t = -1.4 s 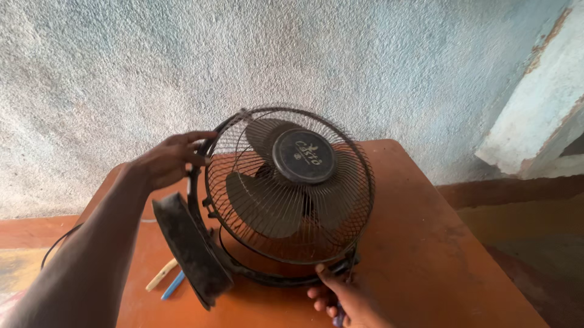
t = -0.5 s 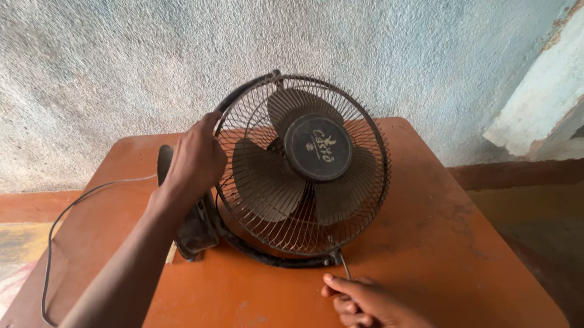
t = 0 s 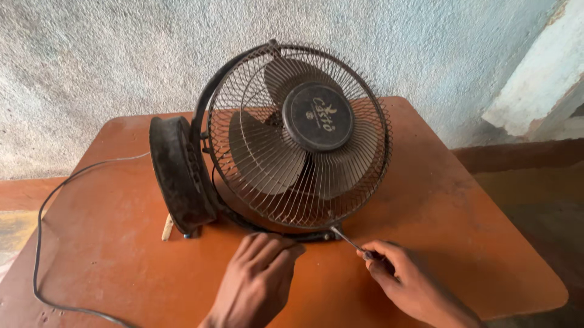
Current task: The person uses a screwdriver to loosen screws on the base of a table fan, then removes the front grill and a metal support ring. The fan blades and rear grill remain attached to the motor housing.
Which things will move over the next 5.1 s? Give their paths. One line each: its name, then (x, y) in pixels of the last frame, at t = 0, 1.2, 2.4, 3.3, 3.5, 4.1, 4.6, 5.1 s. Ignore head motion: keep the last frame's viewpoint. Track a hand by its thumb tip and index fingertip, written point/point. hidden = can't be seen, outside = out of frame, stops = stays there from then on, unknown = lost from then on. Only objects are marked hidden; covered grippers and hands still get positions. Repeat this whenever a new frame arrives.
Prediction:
purple-handled screwdriver: (365, 253) (371, 268) (379, 261) (379, 266) (378, 267) (366, 269) (351, 259) (363, 257)
left hand: (290, 262)/(295, 248) (320, 263)/(321, 235) (310, 261)/(299, 238) (308, 259)/(300, 240) (308, 259)/(300, 240) (314, 261)/(302, 235) (306, 263)/(302, 233) (303, 262)/(297, 232)
right hand: (366, 262)/(364, 260) (369, 276)/(371, 263) (375, 264)/(379, 258) (373, 263)/(383, 267) (371, 266)/(383, 271) (343, 265)/(372, 276) (335, 264)/(351, 255) (363, 265)/(358, 262)

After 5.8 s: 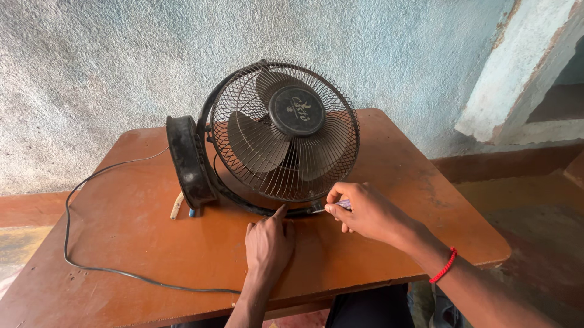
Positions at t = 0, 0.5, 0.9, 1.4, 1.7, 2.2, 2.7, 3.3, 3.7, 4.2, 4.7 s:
purple-handled screwdriver: (334, 207) (333, 207) (332, 210) (330, 211) (333, 212) (325, 210) hidden hidden hidden (319, 208) hidden
left hand: (289, 223)/(283, 203) (290, 224)/(284, 203) (290, 223)/(284, 203) (290, 223)/(284, 204) (291, 223)/(285, 203) (290, 223)/(285, 204) (290, 223)/(286, 204) (297, 224)/(295, 208) (303, 222)/(307, 204) (300, 219)/(306, 205) (295, 219)/(291, 205)
right hand: (327, 207)/(332, 207) (325, 209)/(331, 207) (325, 212)/(330, 210) (323, 216)/(328, 208) (330, 219)/(330, 209) (332, 216)/(327, 210) (315, 213)/(330, 209) (326, 207)/(321, 209) (313, 209)/(328, 204) (322, 210)/(320, 204) (320, 205)/(336, 206)

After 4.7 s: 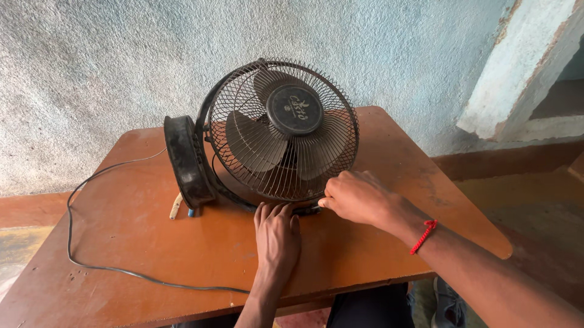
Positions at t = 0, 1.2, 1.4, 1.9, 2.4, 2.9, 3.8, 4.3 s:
left hand: (295, 217)/(292, 203) (289, 222)/(274, 207) (290, 222)/(275, 207) (289, 222)/(277, 205) (299, 225)/(300, 203) (303, 222)/(304, 203) (290, 222)/(272, 204) (290, 221)/(270, 205)
right hand: (320, 203)/(336, 204) (324, 210)/(332, 210) (323, 209)/(330, 208) (323, 215)/(333, 211) (321, 210)/(330, 211) (319, 202)/(322, 204) (330, 215)/(329, 207) (329, 216)/(329, 205)

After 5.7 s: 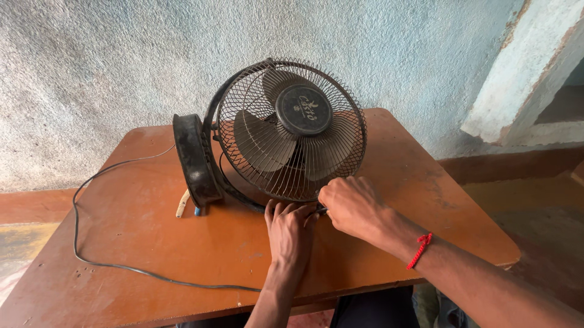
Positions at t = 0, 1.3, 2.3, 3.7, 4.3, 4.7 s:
purple-handled screwdriver: (323, 210) (337, 208) (333, 210) hidden (316, 214) (303, 208)
right hand: (332, 208)/(334, 207) (336, 212)/(333, 207) (333, 215)/(331, 206) (328, 206)/(326, 204) (326, 208)/(329, 207) (317, 205)/(323, 207)

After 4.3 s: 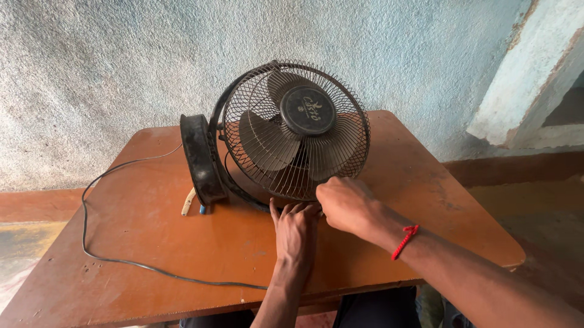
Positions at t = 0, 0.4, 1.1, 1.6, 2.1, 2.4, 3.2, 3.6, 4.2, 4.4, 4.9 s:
purple-handled screwdriver: (322, 213) (309, 207) (354, 210) (357, 215) (352, 216) (357, 203) (366, 197) (366, 199) (354, 198) (354, 201) (352, 206)
left hand: (316, 214)/(318, 210) (314, 217)/(315, 214) (316, 216)/(312, 204) (310, 216)/(306, 213) (319, 214)/(311, 219) (320, 223)/(312, 218) (312, 214)/(304, 197) (317, 202)/(320, 199) (313, 202)/(317, 200) (311, 206)/(310, 203) (313, 213)/(312, 204)
right hand: (331, 208)/(334, 207) (323, 204)/(329, 206) (349, 216)/(355, 215) (354, 218)/(355, 210) (346, 221)/(348, 210) (351, 207)/(357, 199) (362, 199)/(361, 192) (360, 201)/(359, 196) (347, 200)/(347, 195) (348, 204)/(350, 197) (348, 208)/(345, 203)

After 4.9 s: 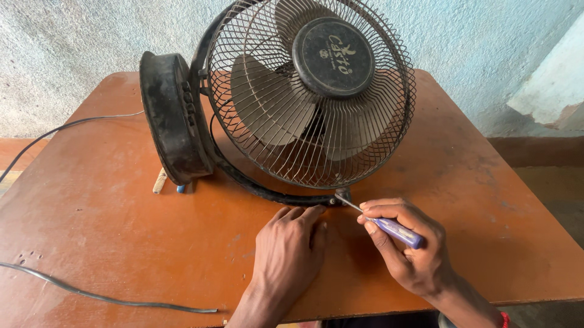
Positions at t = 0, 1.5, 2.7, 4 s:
purple-handled screwdriver: (378, 220) (354, 192) stops
left hand: (320, 223)/(320, 209) (327, 212)/(329, 198) stops
right hand: (372, 223)/(369, 215) (347, 203)/(340, 194) (357, 201)/(341, 199) (350, 200)/(339, 200)

